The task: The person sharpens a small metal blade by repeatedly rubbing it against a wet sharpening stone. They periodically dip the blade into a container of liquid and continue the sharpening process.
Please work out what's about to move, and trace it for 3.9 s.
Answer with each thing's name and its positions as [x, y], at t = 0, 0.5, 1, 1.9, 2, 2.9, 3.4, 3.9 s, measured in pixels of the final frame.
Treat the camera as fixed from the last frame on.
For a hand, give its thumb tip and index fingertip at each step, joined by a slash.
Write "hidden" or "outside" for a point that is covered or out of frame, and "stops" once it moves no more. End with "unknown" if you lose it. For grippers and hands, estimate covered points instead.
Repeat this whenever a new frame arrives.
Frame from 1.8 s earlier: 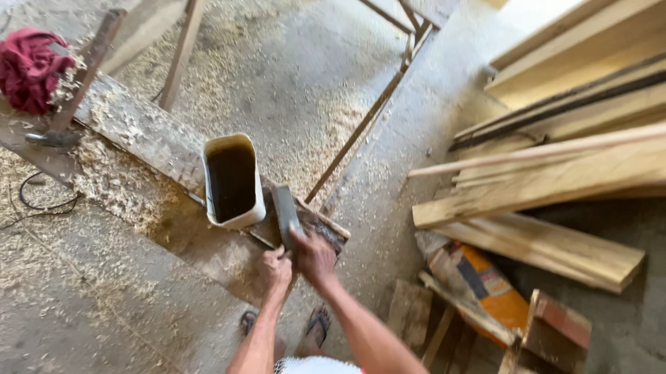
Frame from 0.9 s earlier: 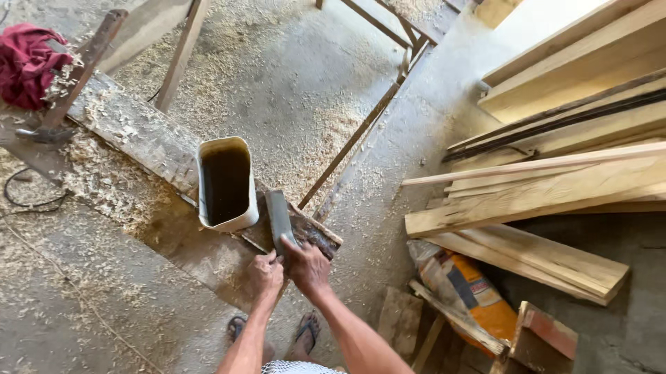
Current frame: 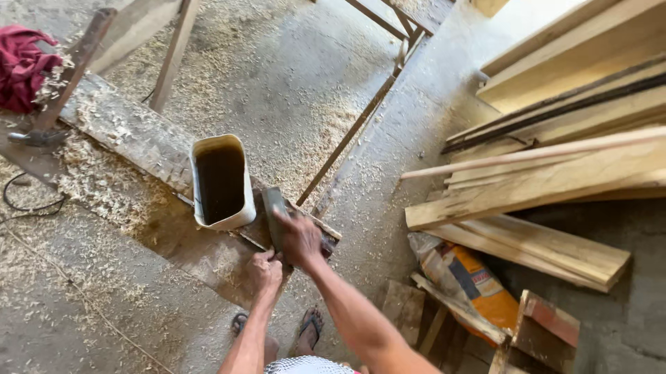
small flat metal planer blade: [283, 217] [274, 190] [280, 186] [293, 234] [294, 245] [283, 214] [274, 174] [187, 179]
left hand: [277, 254]/[276, 250] [279, 253]/[277, 253] [278, 254]/[275, 247] [277, 255]/[277, 252] [279, 257]/[277, 249] [281, 265]/[279, 261] [275, 257]/[268, 252] [222, 282]/[223, 272]
right hand: [284, 220]/[278, 213] [281, 201]/[269, 188] [282, 200]/[276, 192] [289, 232]/[283, 217] [291, 234]/[284, 221] [290, 218]/[280, 208] [267, 189]/[270, 169] [178, 175]/[189, 175]

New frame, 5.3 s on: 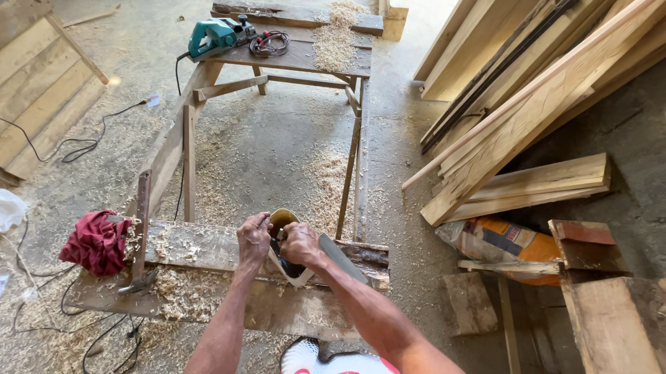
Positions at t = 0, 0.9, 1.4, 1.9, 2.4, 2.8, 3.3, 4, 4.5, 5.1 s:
small flat metal planer blade: [279, 235] [331, 231] [366, 256] [411, 252] [400, 266] [382, 273] [369, 270] [297, 236] [314, 222] [359, 255]
left hand: [266, 219]/[269, 214] [326, 229]/[337, 220] [360, 252]/[360, 243] [401, 253]/[398, 245] [389, 267]/[388, 261] [372, 272]/[371, 265] [357, 275]/[344, 261] [325, 320]/[324, 312] [350, 303]/[345, 296] [306, 234]/[309, 230]
right hand: [291, 245]/[286, 241] [326, 229]/[324, 226] [368, 235]/[365, 240] [417, 237]/[410, 243] [409, 252]/[402, 259] [393, 263]/[386, 263] [374, 271]/[366, 262] [299, 244]/[301, 236] [312, 225]/[307, 228] [359, 254]/[349, 244]

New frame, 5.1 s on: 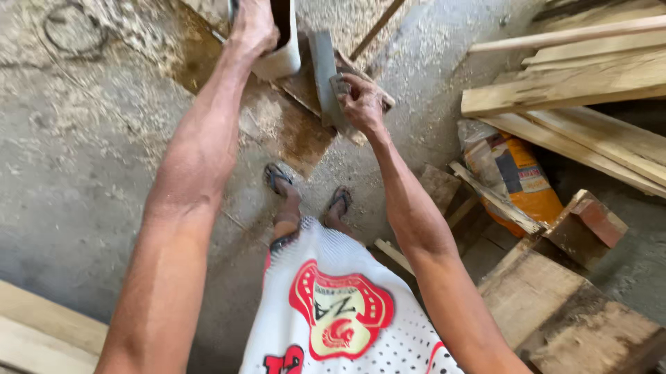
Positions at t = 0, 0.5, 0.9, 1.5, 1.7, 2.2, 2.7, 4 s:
small flat metal planer blade: [340, 87] [339, 93] [338, 93] [322, 41] [341, 108] [336, 64] [315, 21] [331, 36]
left hand: outside [324, 75]/[331, 72] [325, 123]/[313, 101] [325, 112]/[317, 92] [325, 112]/[315, 88] [319, 111]/[315, 91] [320, 109]/[315, 95] [325, 110]/[320, 94]
right hand: [341, 85]/[338, 65] [347, 99]/[344, 66] [342, 94]/[336, 64] [331, 55]/[325, 29] [334, 76]/[328, 47] [334, 73]/[332, 42] [336, 40]/[317, 10] [341, 56]/[332, 27]

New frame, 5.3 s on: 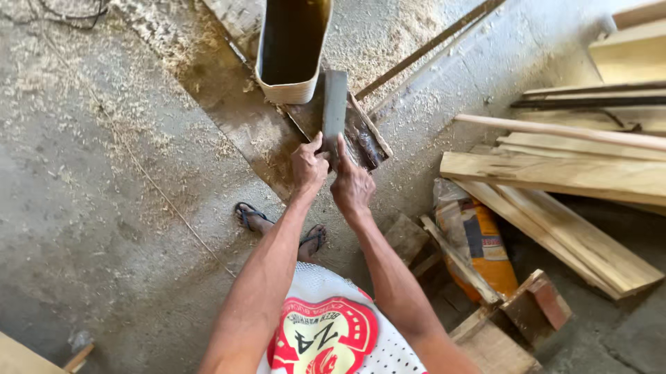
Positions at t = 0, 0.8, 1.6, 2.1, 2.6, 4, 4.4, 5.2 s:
small flat metal planer blade: [341, 155] [346, 149] [348, 132] [344, 124] [337, 51] [330, 64] [328, 41] [336, 57]
left hand: [322, 141]/[319, 121] [322, 142]/[323, 119] [323, 134]/[323, 113] [320, 131]/[319, 107] [319, 127]/[317, 113] [318, 124]/[315, 110] [317, 130]/[314, 112] [316, 138]/[313, 115]
right hand: [347, 125]/[348, 104] [344, 151]/[350, 115] [348, 135]/[351, 99] [347, 114]/[349, 84] [342, 70]/[342, 38] [339, 81]/[331, 42] [337, 80]/[336, 44] [345, 81]/[340, 49]

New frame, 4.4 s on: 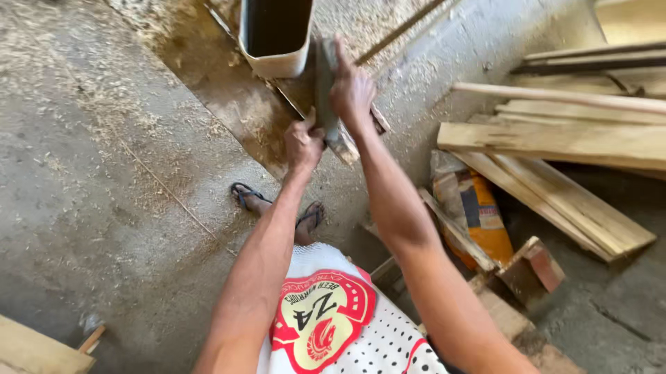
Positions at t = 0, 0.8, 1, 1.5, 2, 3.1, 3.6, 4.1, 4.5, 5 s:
small flat metal planer blade: [336, 56] [343, 72] [344, 128] [342, 69] [344, 54] [352, 101] [352, 77] [350, 81] [348, 78] [353, 149]
left hand: [319, 143]/[317, 124] [318, 150]/[316, 127] [320, 151]/[321, 129] [317, 146]/[317, 132] [324, 149]/[322, 138] [322, 155]/[322, 138] [329, 157]/[324, 137] [323, 154]/[324, 140] [326, 158]/[324, 148] [328, 149]/[327, 133]
right hand: [343, 94]/[344, 60] [350, 96]/[348, 64] [345, 129]/[347, 100] [350, 95]/[352, 62] [350, 81]/[351, 48] [355, 115]/[359, 86] [359, 98]/[359, 66] [353, 104]/[359, 69] [355, 101]/[355, 72] [359, 149]/[359, 121]

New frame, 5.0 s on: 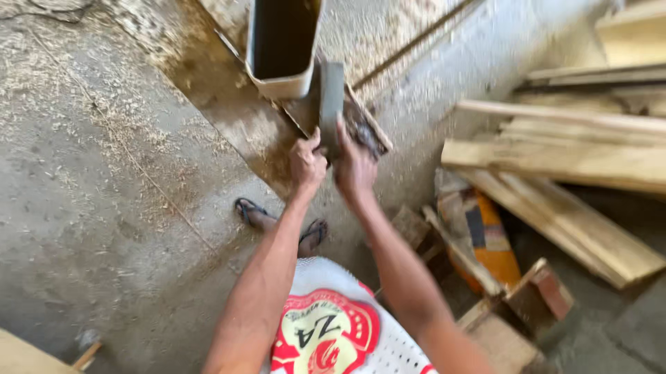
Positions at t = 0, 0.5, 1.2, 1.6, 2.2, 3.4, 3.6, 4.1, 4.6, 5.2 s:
small flat metal planer blade: [341, 137] [338, 131] [336, 70] [300, 158] [277, 178] outside outside outside outside [274, 2]
left hand: [319, 139]/[316, 123] [315, 132]/[312, 112] [313, 132]/[312, 124] [280, 146]/[293, 125] [269, 165]/[270, 158] [47, 32]/[61, 16] [37, 57]/[43, 39] [16, 68]/[25, 56] [26, 67]/[35, 56] [190, 19]/[208, 19]
right hand: [349, 136]/[343, 107] [333, 102]/[337, 66] [335, 89]/[338, 56] [309, 154]/[291, 149] [290, 178]/[280, 178] outside outside [249, 4]/[262, 9] [253, 15]/[269, 21] outside/[265, 9]

